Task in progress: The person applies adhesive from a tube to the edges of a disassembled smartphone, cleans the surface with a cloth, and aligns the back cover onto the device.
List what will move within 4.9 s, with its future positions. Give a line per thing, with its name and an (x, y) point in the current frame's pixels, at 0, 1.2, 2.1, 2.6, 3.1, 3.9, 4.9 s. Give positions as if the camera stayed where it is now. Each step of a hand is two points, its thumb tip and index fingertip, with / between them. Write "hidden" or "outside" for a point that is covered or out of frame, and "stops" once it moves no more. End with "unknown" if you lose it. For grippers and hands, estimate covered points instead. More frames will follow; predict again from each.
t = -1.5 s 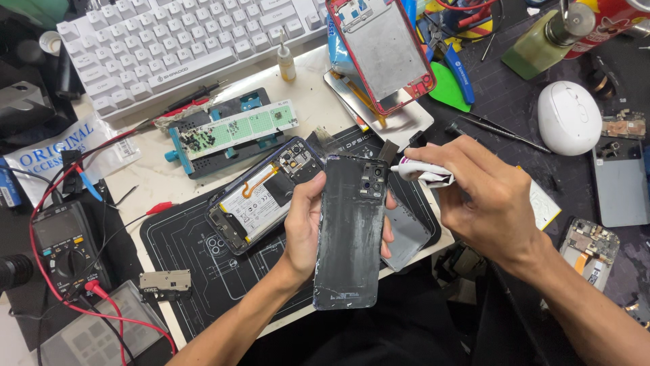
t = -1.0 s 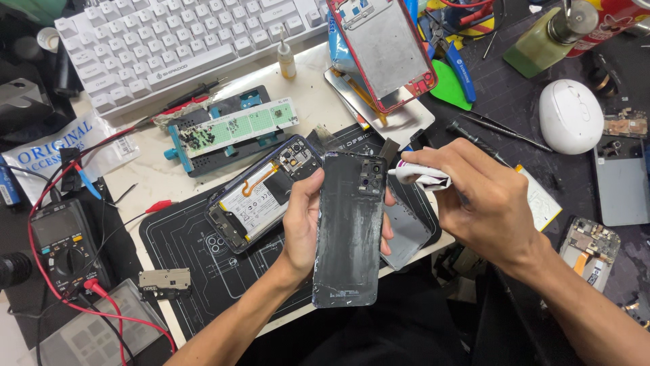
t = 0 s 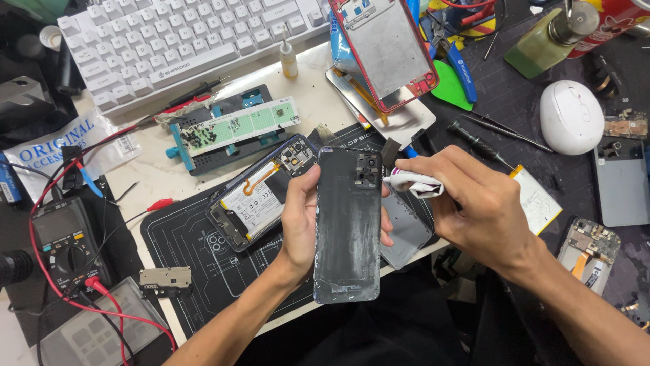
black phone back cover: (348, 226) (345, 220) (341, 217) (338, 213) (335, 210) (329, 203) (320, 196)
white adhesive tube: (414, 183) (411, 192) (406, 200) (403, 204) (400, 209) (395, 218) (390, 230)
left hand: (313, 165)/(385, 191) (307, 162)/(366, 167) (300, 158)/(362, 165) (296, 155)/(358, 163) (292, 153)/(353, 158) (284, 149)/(344, 149) (271, 143)/(333, 142)
right hand: (437, 188)/(405, 158) (430, 198)/(400, 169) (426, 205)/(395, 175) (423, 207)/(391, 180) (421, 213)/(387, 186) (421, 221)/(383, 197) (418, 231)/(378, 210)

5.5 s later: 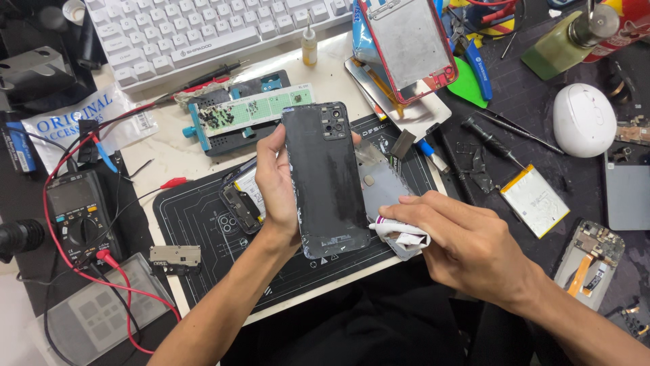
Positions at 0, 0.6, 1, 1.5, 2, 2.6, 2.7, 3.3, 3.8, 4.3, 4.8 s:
black phone back cover: (326, 180) (322, 175) (322, 174) (325, 175) (327, 176) (332, 178) (333, 178) (335, 178) (340, 178) (347, 183) (349, 187)
white adhesive tube: (401, 233) (400, 239) (400, 242) (395, 245) (390, 246) (384, 250) (381, 251) (374, 258) stops
left hand: (278, 127)/(340, 127) (271, 124)/(334, 121) (271, 123)/(334, 122) (275, 124)/(335, 123) (281, 124)/(338, 123) (284, 125)/(339, 124) (285, 126)/(339, 123) (289, 129)/(340, 126) (294, 131)/(345, 128) (302, 135)/(354, 136) (302, 143)/(334, 135)
right hand: (431, 234)/(390, 209) (428, 239)/(389, 215) (425, 241)/(388, 218) (422, 241)/(384, 222) (414, 243)/(377, 222) (411, 245)/(371, 227) (408, 247)/(368, 228) (403, 254)/(359, 235) stops

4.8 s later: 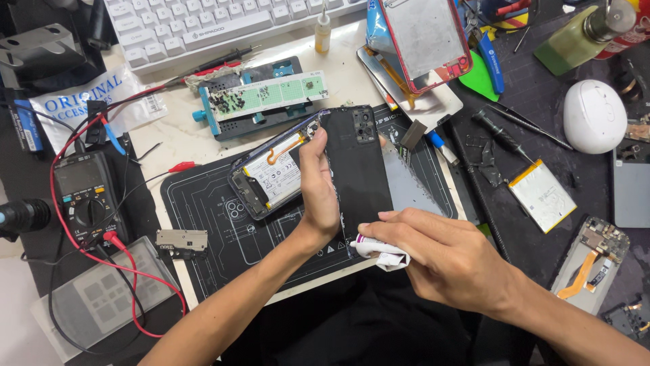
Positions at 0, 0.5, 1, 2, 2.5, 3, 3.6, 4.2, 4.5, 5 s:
black phone back cover: (357, 181) (364, 187) (366, 191) (376, 197) (380, 201) (386, 212) (391, 222) (396, 225) (396, 227) (399, 231)
white adhesive tube: (381, 252) (382, 247) (383, 242) (388, 232) (392, 225) (397, 220) (403, 212) (408, 204) (409, 199) (411, 191)
left hand: (311, 136)/(344, 128) (322, 133)/(376, 140) (327, 138)/(379, 146) (339, 145)/(391, 154) (343, 149)/(388, 144) (351, 156)/(395, 144) (357, 160)/(400, 142) (363, 163)/(406, 143) (364, 163)/(411, 145) (366, 166)/(414, 148)
right hand: (410, 248)/(367, 229) (414, 244)/(369, 224) (413, 239)/(373, 218) (413, 230)/(377, 206) (415, 225)/(380, 201) (419, 221)/(386, 194) (424, 213)/(392, 185) (431, 207)/(398, 177) (430, 204)/(399, 173) (427, 195)/(404, 166)

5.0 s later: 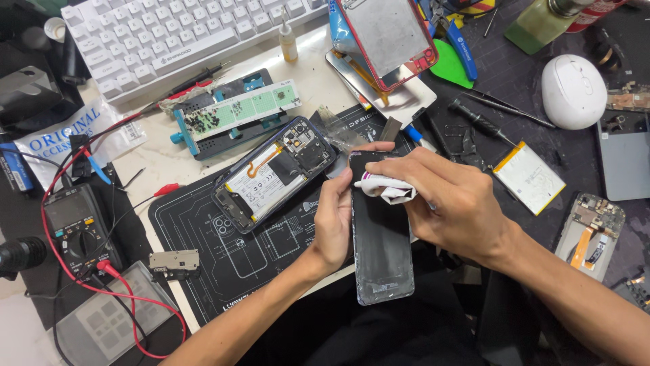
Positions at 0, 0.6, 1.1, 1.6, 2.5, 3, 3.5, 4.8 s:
black phone back cover: (381, 228) (385, 231) (388, 235) (390, 238) (365, 211) (356, 173) (382, 158) (367, 142)
white adhesive tube: (386, 187) (391, 180) (398, 171) (402, 166) (489, 96) (492, 99) (560, 57) (500, 81)
left hand: (342, 168)/(388, 145) (345, 173)/(391, 154) (352, 178)/(401, 177) (355, 179)/(404, 177) (319, 146)/(373, 121) (357, 156)/(335, 110) (378, 173)/(335, 115) (280, 177)/(251, 107)
right hand: (404, 189)/(374, 164) (406, 179)/(381, 156) (413, 170)/(386, 148) (426, 169)/(394, 141) (485, 100)/(466, 78) (501, 101)/(465, 94) (581, 57)/(530, 51) (515, 81)/(476, 84)

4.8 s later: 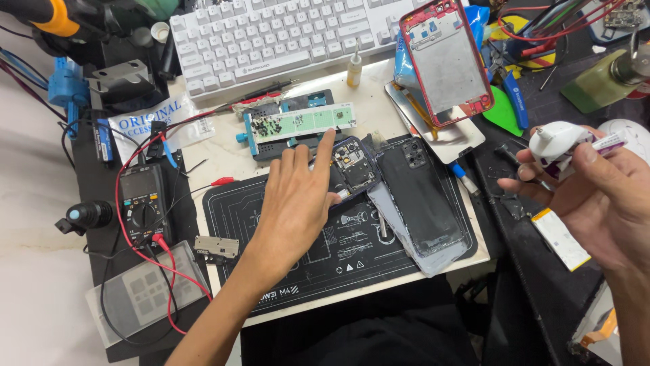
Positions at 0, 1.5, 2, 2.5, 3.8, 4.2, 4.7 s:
white adhesive tube: (569, 145) (501, 197) (478, 203) (490, 203) (474, 210) stops
opened smartphone with exposed battery: (340, 175) (421, 251) (414, 264) (416, 269) stops
left hand: (337, 198)/(326, 132) (402, 181)/(454, 223) (405, 197)/(456, 250) (408, 204)/(458, 263) (414, 209)/(461, 266) stops
right hand: (585, 148)/(543, 144) (492, 208)/(482, 172) (482, 209)/(466, 178) (473, 212)/(476, 181) (483, 210)/(464, 187) (480, 209)/(465, 187) (486, 210)/(465, 188)

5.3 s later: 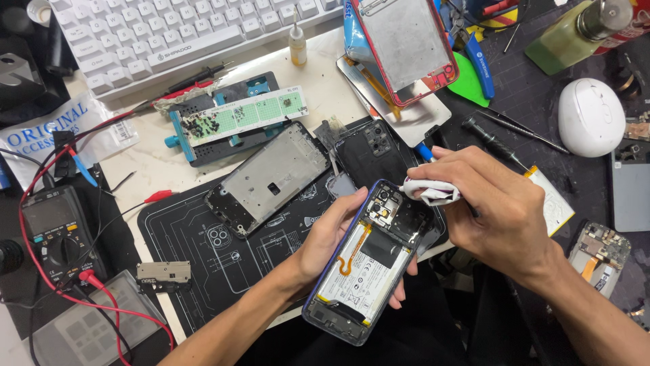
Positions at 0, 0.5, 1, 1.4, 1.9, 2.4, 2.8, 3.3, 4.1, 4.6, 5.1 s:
white adhesive tube: (431, 191) (432, 190) (434, 190) (435, 188) (439, 188) (441, 187) (443, 184) (444, 184) (438, 190) (427, 199) (423, 202)
opened smartphone with exposed battery: (368, 262) (365, 260) (364, 259) (362, 255) (359, 253) (357, 249) (353, 246) (351, 242) (350, 236) (346, 233) (346, 229)
left hand: (361, 190)/(415, 244) (358, 187)/(414, 239) (355, 184)/(416, 209) (352, 180)/(412, 183) (349, 176)/(413, 181) (346, 173)/(411, 178) (343, 170)/(408, 172) (339, 165)/(404, 166) (336, 161)/(400, 160) (330, 158)/(395, 155) (327, 156)/(392, 152)
right hand: (443, 188)/(420, 167) (444, 186)/(422, 166) (444, 186)/(422, 166) (443, 185)/(425, 165) (444, 182)/(428, 165) (446, 181)/(430, 163) (447, 181)/(432, 163) (446, 179)/(433, 163) (441, 187)/(425, 168) (438, 196)/(415, 179) (430, 199)/(409, 182)

